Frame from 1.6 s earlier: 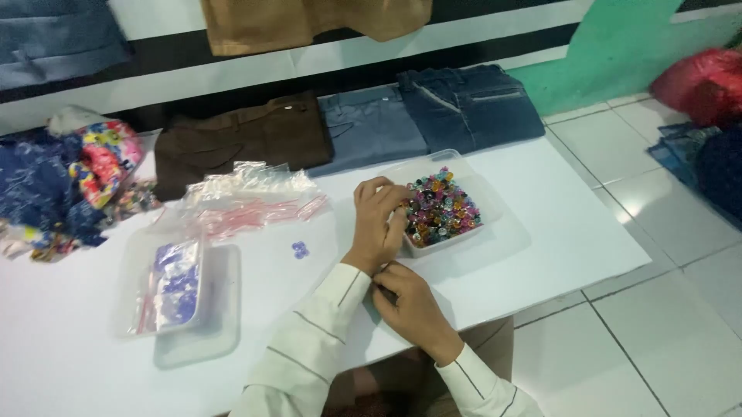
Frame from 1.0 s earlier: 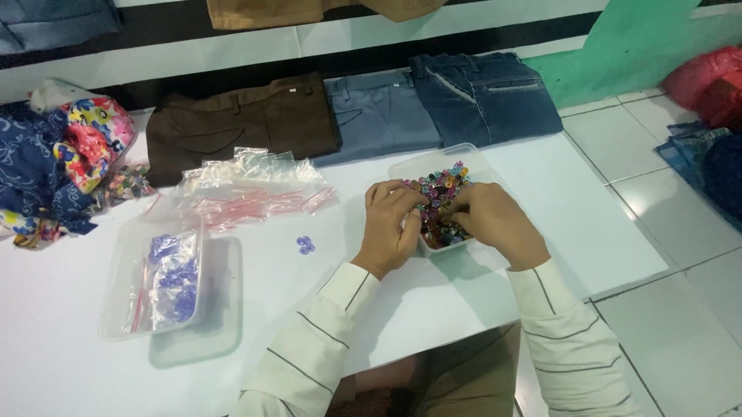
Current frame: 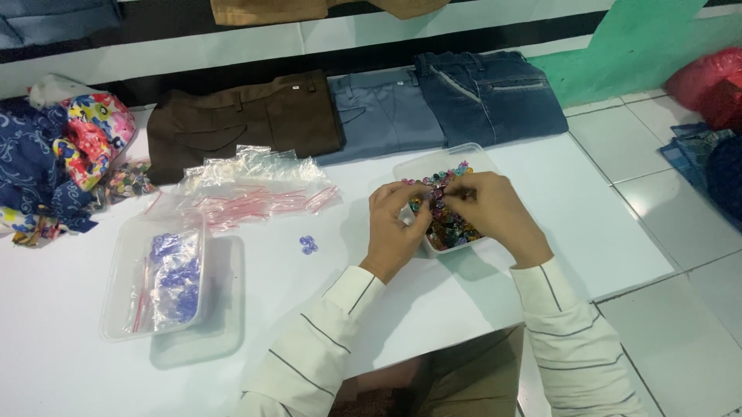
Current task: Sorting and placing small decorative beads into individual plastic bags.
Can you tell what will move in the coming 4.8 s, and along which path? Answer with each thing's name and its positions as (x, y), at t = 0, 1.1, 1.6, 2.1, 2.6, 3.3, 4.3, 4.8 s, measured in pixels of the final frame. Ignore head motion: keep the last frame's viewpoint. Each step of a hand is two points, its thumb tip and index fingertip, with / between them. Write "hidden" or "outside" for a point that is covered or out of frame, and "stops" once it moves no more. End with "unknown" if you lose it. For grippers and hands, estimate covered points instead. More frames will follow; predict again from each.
purple bead: (427, 195) (424, 193) (418, 198) (393, 228) (293, 262) (297, 257) (299, 257) (303, 259)
purple bead: hidden (432, 194) (429, 191) (431, 183) (311, 256) stops
left hand: (427, 203)/(432, 187) (425, 201)/(428, 189) (420, 202)/(422, 192) (394, 235)/(393, 225) (295, 269)/(292, 258) (294, 261)/(292, 257) (298, 265)/(296, 260) (300, 266)/(298, 261)
right hand: (447, 203)/(447, 194) (436, 201)/(432, 190) (434, 199)/(432, 191) (432, 198)/(432, 191) (317, 255)/(310, 248) (313, 263)/(310, 253) stops

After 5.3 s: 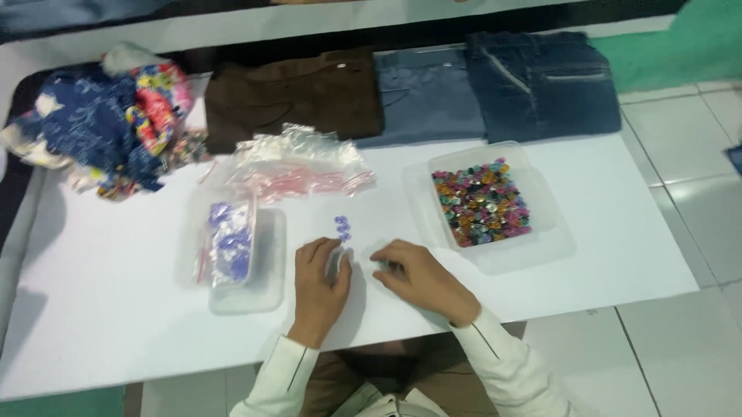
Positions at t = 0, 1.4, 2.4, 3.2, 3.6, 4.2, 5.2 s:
left hand: (344, 256)/(342, 242) (477, 205)/(480, 202) (462, 204)/(464, 200) stops
right hand: (379, 277)/(374, 261) (544, 215)/(539, 196) (471, 223)/(462, 208) (488, 207)/(485, 198) (483, 206)/(480, 198) (476, 195)/(471, 191) (479, 200)/(469, 183)

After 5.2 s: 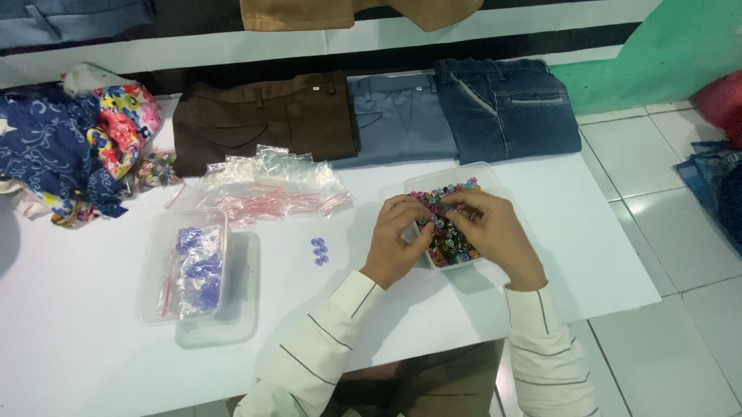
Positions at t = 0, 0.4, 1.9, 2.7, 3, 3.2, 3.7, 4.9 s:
purple bead: (432, 218) (401, 224) (318, 268) (317, 267) hidden hidden hidden hidden
purple bead: (444, 207) (406, 223) (323, 266) (323, 265) hidden hidden hidden hidden
left hand: (433, 223)/(433, 218) (402, 227)/(404, 220) (320, 271)/(317, 268) (320, 271)/(314, 257) (324, 272)/(311, 250) (325, 276)/(314, 250) (312, 271)/(303, 237) (302, 265)/(300, 237)
right hand: (451, 220)/(441, 205) (412, 230)/(399, 225) (327, 269)/(326, 261) (327, 269)/(323, 255) (325, 271)/(325, 243) (322, 273)/(322, 247) (320, 270)/(320, 234) (320, 260)/(313, 236)

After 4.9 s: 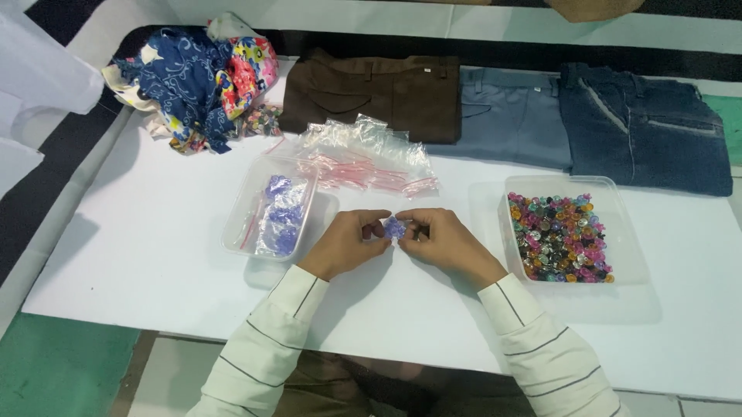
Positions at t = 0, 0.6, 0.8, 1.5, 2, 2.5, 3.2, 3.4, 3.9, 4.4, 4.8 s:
small clear zip bag: hidden hidden hidden hidden hidden (349, 136) (385, 157) (393, 163) (394, 171) (391, 170) (383, 171)
left hand: (384, 247)/(387, 219) (384, 246)/(388, 220) (386, 246)/(387, 217) (377, 221)/(381, 205) (341, 159)/(337, 137) (339, 142)/(340, 124) (396, 172)/(386, 124) (406, 179)/(398, 135) (407, 183)/(399, 142) (407, 179)/(393, 148) (400, 177)/(388, 147)
right hand: (403, 247)/(399, 221) (401, 240)/(394, 223) (399, 240)/(393, 221) (396, 229)/(392, 213) (374, 173)/(374, 157) (354, 150)/(351, 144) (401, 153)/(396, 156) (410, 163)/(405, 167) (410, 167)/(405, 175) (417, 162)/(407, 178) (401, 212)/(399, 214)

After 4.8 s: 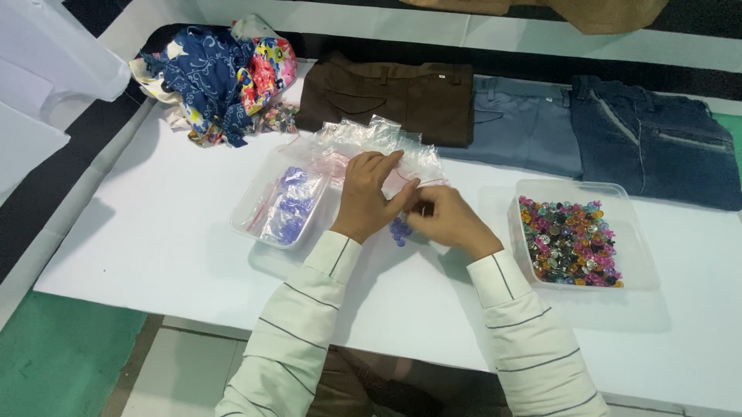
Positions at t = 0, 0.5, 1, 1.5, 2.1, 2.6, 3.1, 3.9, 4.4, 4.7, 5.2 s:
small clear zip bag: (397, 176) (397, 177) (396, 178) (412, 180) (388, 172) (391, 175) (393, 177) (390, 174) (394, 178) stops
left hand: (413, 183)/(403, 153) (418, 185)/(404, 155) (418, 183)/(404, 154) (428, 193)/(418, 161) (412, 171)/(394, 148) (415, 176)/(397, 153) (416, 177)/(399, 156) (412, 175)/(394, 152) (414, 177)/(396, 157) (415, 179)/(398, 159) (417, 181)/(401, 162)
right hand: (412, 218)/(410, 220) (411, 234)/(406, 230) (417, 233)/(410, 228) (425, 175)/(428, 166) (411, 217)/(406, 215) (408, 232)/(394, 228) (405, 237)/(390, 232) (414, 219)/(406, 214) (432, 190)/(427, 184) (466, 189)/(461, 190) (440, 209)/(447, 214)

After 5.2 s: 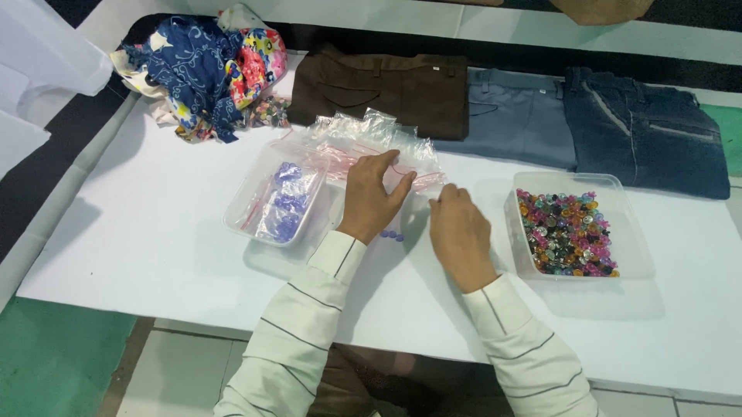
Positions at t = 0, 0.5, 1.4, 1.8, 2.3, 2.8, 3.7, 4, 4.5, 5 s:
cluster of purple beads: (392, 235) (392, 235) (392, 235) (392, 235) (392, 235) (389, 233) (400, 184) (373, 176) (377, 181) (407, 202)
small clear zip bag: (394, 173) (399, 175) (403, 178) (422, 188) (408, 176) (387, 166) (407, 176) (379, 165) (385, 169) (414, 193)
left hand: (414, 172)/(397, 152) (416, 176)/(401, 156) (420, 181)/(405, 157) (438, 203)/(431, 171) (426, 182)/(415, 156) (408, 162)/(393, 139) (425, 180)/(414, 154) (401, 160)/(385, 137) (406, 169)/(389, 146) (432, 200)/(424, 169)
right hand: (437, 200)/(444, 205) (467, 200)/(470, 189) (458, 186)/(458, 181) (443, 179)/(441, 175) (450, 169)/(440, 175) (398, 239)/(391, 229) (435, 174)/(434, 168) (374, 241)/(370, 230) (416, 217)/(404, 202) (433, 179)/(430, 170)

